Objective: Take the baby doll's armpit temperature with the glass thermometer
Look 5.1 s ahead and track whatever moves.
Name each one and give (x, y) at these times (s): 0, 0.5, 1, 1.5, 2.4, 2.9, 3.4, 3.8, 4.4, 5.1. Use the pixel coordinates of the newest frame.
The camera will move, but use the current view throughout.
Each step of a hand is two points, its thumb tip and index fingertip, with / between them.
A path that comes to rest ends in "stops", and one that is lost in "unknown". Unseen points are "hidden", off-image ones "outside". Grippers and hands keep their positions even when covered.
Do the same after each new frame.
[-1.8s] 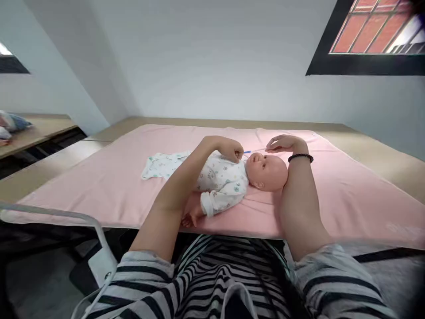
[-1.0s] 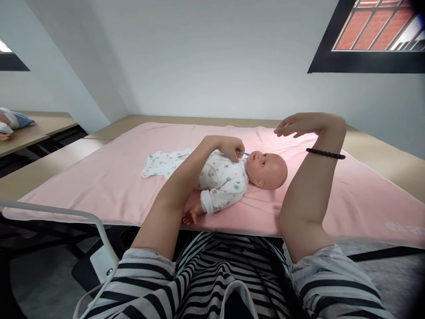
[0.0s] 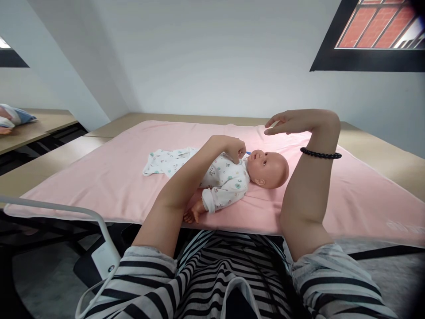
left hand: (235, 164)/(237, 160) (236, 164)/(237, 158) (236, 163)/(242, 157) (237, 160)/(244, 160) (221, 156)/(221, 155) (221, 158)/(228, 155) (222, 160)/(229, 155) (224, 161)/(231, 157) (205, 158)/(206, 152) (205, 157)/(206, 153)
right hand: (265, 135)/(267, 132) (262, 136)/(264, 130) (261, 137)/(263, 130) (258, 138)/(260, 130) (235, 158)/(235, 155) (235, 161)/(233, 157) (234, 162)/(231, 155) (230, 163)/(231, 157) (244, 156)/(244, 155) (243, 156)/(244, 155)

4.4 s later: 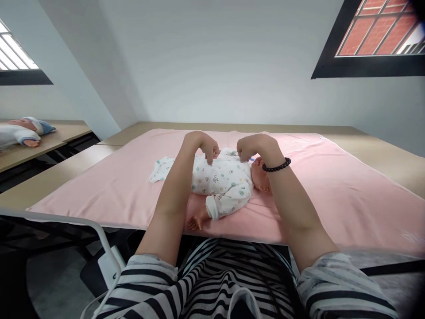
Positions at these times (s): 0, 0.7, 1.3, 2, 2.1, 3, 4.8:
white patterned baby onesie: (218, 181) (219, 181) (218, 181) (218, 181) (217, 181) (217, 180) (215, 170)
left hand: (209, 165)/(210, 159) (210, 164)/(211, 160) (213, 170)/(215, 163) (208, 165)/(210, 162) (206, 167)/(210, 166) (210, 175)/(214, 167) (239, 198)/(241, 196)
right hand: (247, 163)/(247, 162) (246, 163)/(247, 162) (245, 164)/(247, 162) (242, 172)/(241, 170) (244, 176)/(242, 175) (244, 174)/(240, 169) (271, 166)/(269, 164)

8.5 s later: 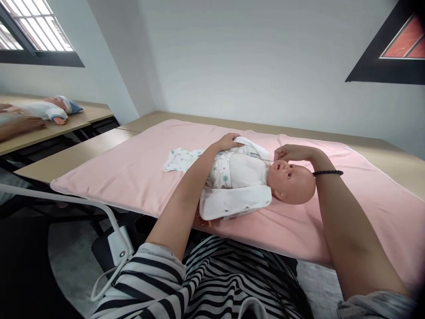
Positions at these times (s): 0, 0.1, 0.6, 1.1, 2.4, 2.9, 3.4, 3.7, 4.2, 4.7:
left hand: (243, 146)/(243, 143) (243, 146)/(242, 143) (244, 146)/(243, 143) (244, 147)/(243, 144) (237, 151)/(241, 144) (232, 152)/(225, 144) (221, 158)/(222, 152) (228, 158)/(225, 152) (226, 160)/(222, 153) (229, 152)/(225, 150)
right hand: (282, 164)/(280, 165) (282, 164)/(279, 166) (275, 163)/(269, 159) (275, 165)/(264, 164) (273, 161)/(262, 157) (273, 153)/(264, 150) (273, 164)/(261, 161) (277, 170)/(264, 171) (233, 207)/(232, 207) (231, 166)/(248, 169)

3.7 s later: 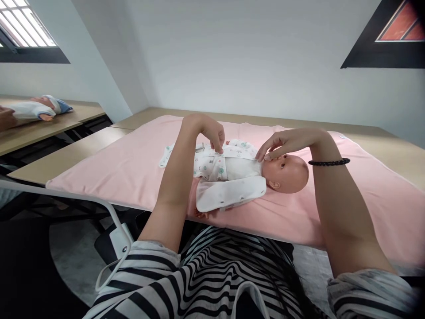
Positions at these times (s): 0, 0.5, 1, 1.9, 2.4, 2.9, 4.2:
left hand: (222, 151)/(219, 146) (220, 153)/(216, 147) (223, 146)/(219, 143) (226, 149)/(224, 146) (221, 153)/(220, 149) (220, 152)/(221, 149) (221, 153)/(228, 147)
right hand: (270, 161)/(258, 163) (228, 199)/(227, 199) (225, 159)/(241, 161) (264, 155)/(263, 153) (266, 155)/(259, 151) (262, 158)/(258, 159) (269, 155)/(258, 158)

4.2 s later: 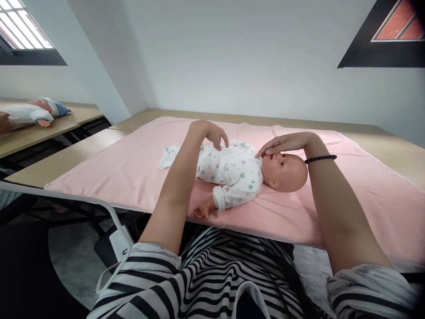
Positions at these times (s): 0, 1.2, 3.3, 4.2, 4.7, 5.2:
left hand: (221, 153)/(227, 147) (235, 135)/(233, 138) (228, 139)/(226, 147) stops
right hand: (268, 155)/(257, 158) (286, 126)/(265, 132) unknown

